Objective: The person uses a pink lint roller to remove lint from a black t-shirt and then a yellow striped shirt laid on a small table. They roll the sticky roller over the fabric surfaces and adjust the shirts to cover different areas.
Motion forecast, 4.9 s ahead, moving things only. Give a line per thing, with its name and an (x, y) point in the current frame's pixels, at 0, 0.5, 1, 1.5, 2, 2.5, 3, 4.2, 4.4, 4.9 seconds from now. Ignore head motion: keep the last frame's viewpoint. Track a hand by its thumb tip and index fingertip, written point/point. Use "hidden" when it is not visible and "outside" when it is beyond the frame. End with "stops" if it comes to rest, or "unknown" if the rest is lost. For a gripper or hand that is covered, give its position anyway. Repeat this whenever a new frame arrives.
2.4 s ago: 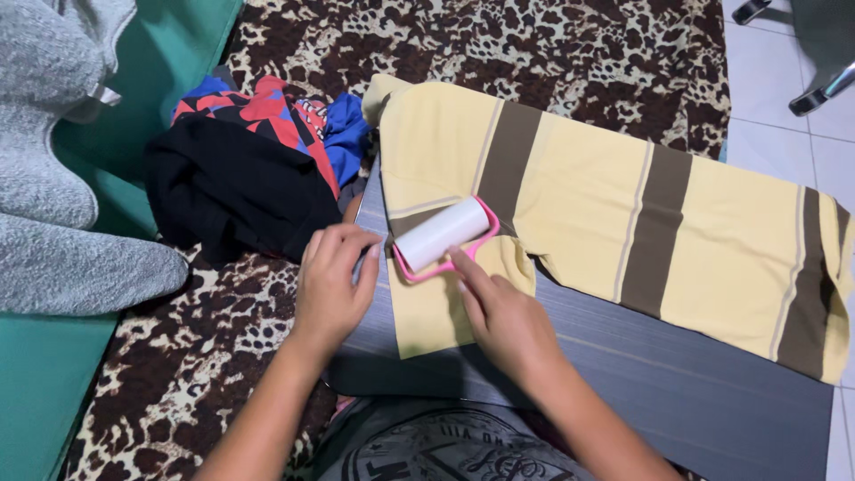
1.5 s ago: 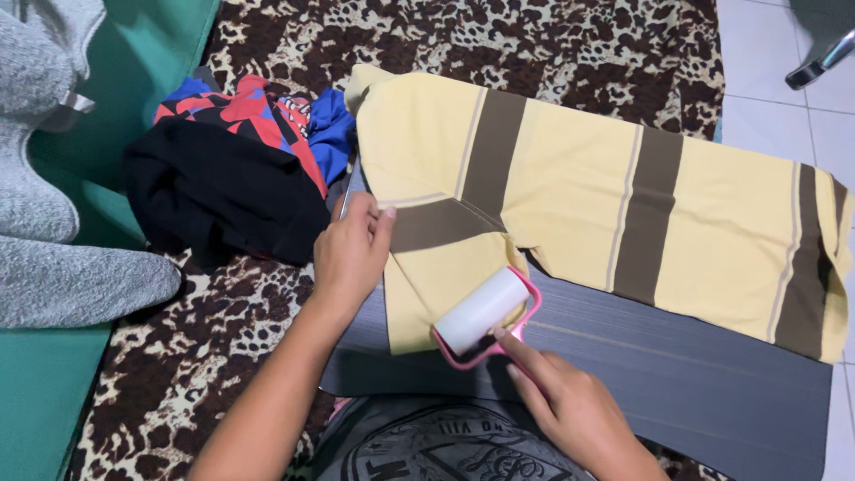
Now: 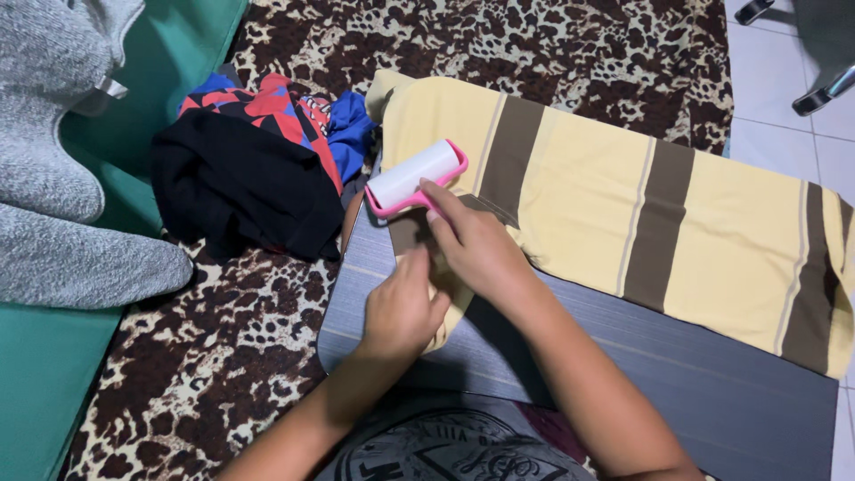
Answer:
pink lint roller: (415, 180) (420, 203) (451, 270) (477, 310) (489, 335) (506, 375) (443, 301) (539, 293) (536, 232) (492, 269)
left hand: (443, 292)/(428, 270) (441, 367)/(452, 362) (413, 279)/(410, 267) (418, 245)/(393, 202) (433, 303)/(443, 288) (415, 339)/(423, 310) (373, 336)/(377, 338) (417, 333)/(405, 299) (411, 339)/(416, 287) (456, 376)/(462, 359)
right hand: (433, 217)/(423, 183) (432, 242)/(427, 207) (469, 329)/(463, 281) (503, 372)/(489, 315) (518, 396)/(502, 342) (561, 427)/(529, 373) (473, 357)/(458, 311) (604, 366)/(587, 308) (579, 318)/(573, 267) (519, 329)/(513, 287)

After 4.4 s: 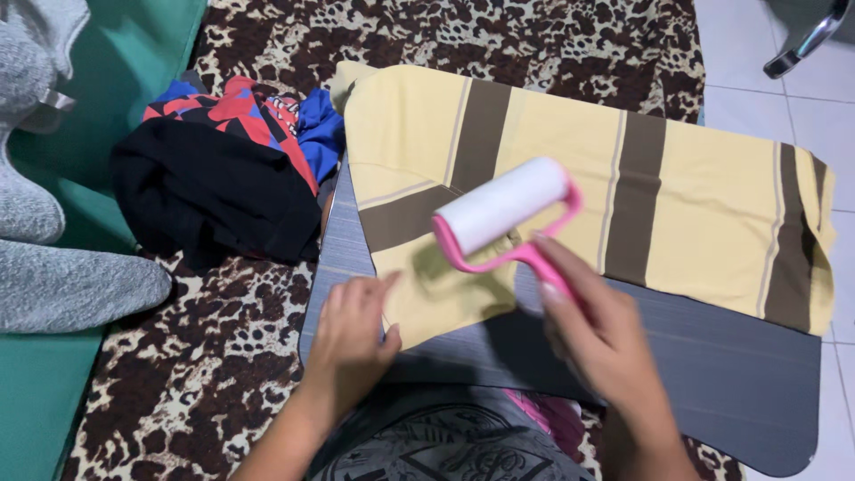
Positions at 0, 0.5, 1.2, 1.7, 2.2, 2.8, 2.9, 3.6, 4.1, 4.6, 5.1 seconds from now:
pink lint roller: (508, 214) (470, 255) (517, 326) (533, 219) (392, 124) (416, 159) (420, 171) (483, 299) (388, 118) (391, 153) (417, 232)
yellow polo shirt with brown stripes: (561, 191) (557, 190) (559, 191) (565, 204) (556, 210) (556, 201) (552, 204) (551, 207) (552, 212) (552, 211) (545, 214)
left hand: (393, 329)/(395, 276) (439, 362)/(444, 345) (467, 317)/(475, 283) (460, 340)/(458, 330) (459, 384)/(453, 373) (409, 92)/(390, 61) (408, 87)/(392, 74) (402, 80)/(388, 76) (341, 106)/(329, 113) (332, 209)/(327, 213) (475, 390)/(467, 355)
right hand: (553, 295)/(546, 246) (499, 312)/(491, 271) (552, 388)/(539, 345) (583, 284)/(571, 243) (409, 164)/(404, 129) (430, 205)/(428, 169) (435, 217)/(434, 182) (528, 356)/(503, 311) (408, 154)/(403, 124) (409, 200)/(404, 163) (446, 283)/(433, 241)

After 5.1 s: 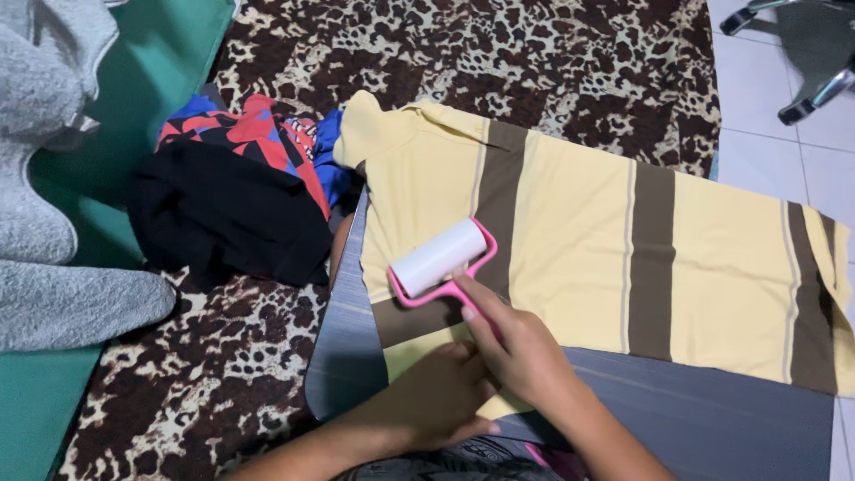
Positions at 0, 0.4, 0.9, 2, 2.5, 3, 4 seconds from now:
pink lint roller: (442, 263) (501, 355) (813, 263) (854, 244) (418, 150) (406, 182) (487, 210)
yellow polo shirt with brown stripes: (574, 254) (581, 259) (579, 264) (588, 269) (586, 251) (575, 245) (577, 246)
left hand: (493, 430)/(484, 391) (493, 410)/(503, 390) (500, 420)/(498, 404) (500, 405)/(514, 392) (367, 134)/(351, 143) (336, 118)/(332, 118) (371, 208)/(352, 181)
right hand: (469, 319)/(457, 273) (584, 416)/(579, 335) (775, 321)/(802, 330) (810, 314)/(834, 308) (437, 205)/(468, 156) (419, 238)/(411, 194) (532, 286)/(522, 239)

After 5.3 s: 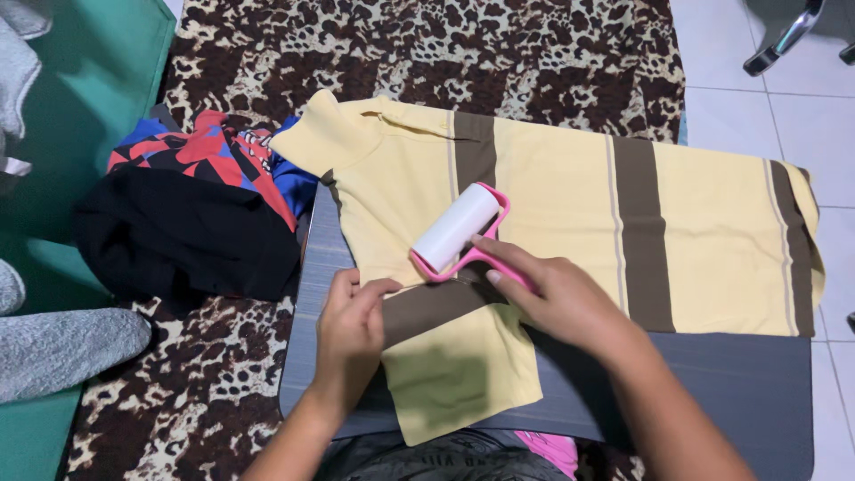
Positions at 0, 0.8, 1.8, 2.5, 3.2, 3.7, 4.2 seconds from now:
pink lint roller: (460, 232) (588, 334) (484, 196) (555, 299) (544, 167) (540, 190) (581, 270)
left hand: (378, 293)/(386, 276) (367, 303)/(383, 280) (370, 309)/(379, 285) (370, 309)/(380, 286) stops
right hand: (492, 278)/(477, 238) (646, 385)/(624, 348) (509, 241)/(504, 210) (586, 356)/(582, 309) (581, 222)/(577, 192) (563, 234)/(560, 203) (611, 327)/(610, 286)

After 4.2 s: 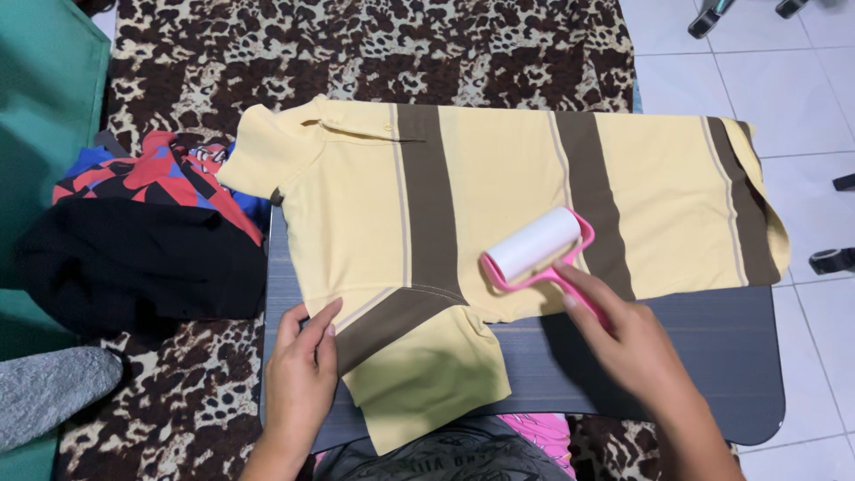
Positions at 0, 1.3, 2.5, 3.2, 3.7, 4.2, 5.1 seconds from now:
pink lint roller: (536, 250) (480, 148) (593, 328) (442, 142) (493, 222) (597, 362) (564, 186)
yellow polo shirt with brown stripes: (510, 216) (510, 216) (510, 216) (510, 216) (510, 216) (510, 216) (522, 250)
left hand: (329, 327)/(337, 301) (327, 335)/(333, 308) (330, 334)/(336, 306) (332, 338)/(338, 308) (323, 337)/(332, 306) (318, 344)/(334, 327) (319, 292)/(326, 277)
right hand: (569, 303)/(565, 262) (501, 187)/(497, 156) (644, 383)/(630, 346) (468, 185)/(461, 152) (527, 272)/(518, 235) (661, 429)/(641, 385) (581, 236)/(588, 198)

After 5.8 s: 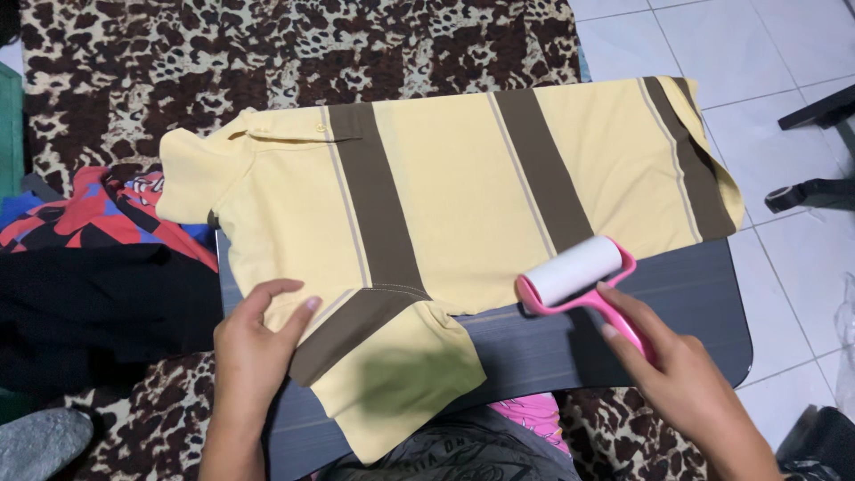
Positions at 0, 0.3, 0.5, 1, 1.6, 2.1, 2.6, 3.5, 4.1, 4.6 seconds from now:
pink lint roller: (576, 275) (613, 316) (621, 215) (533, 118) (584, 243) (665, 243) (698, 183) (812, 256) (641, 78) (609, 41)
yellow polo shirt with brown stripes: (461, 211) (460, 213) (461, 215) (427, 223) (427, 221) (422, 220) (412, 218) (411, 261) (445, 248) (445, 250)
left hand: (313, 303)/(294, 285) (300, 308)/(301, 290) (297, 311)/(290, 292) (264, 335)/(246, 317) (255, 322)/(237, 302) (258, 329)/(210, 298) (347, 351)/(325, 322) (335, 429)/(312, 421) (457, 259)/(458, 212) (457, 261)/(459, 213)
right hand: (606, 332)/(610, 288) (664, 373)/(654, 324) (671, 280)/(669, 237) (545, 159)/(552, 124) (608, 292)/(616, 254) (703, 314)/(709, 288) (690, 247)/(705, 244) (756, 312)/(770, 318) (616, 164)/(628, 121) (621, 110)/(630, 102)

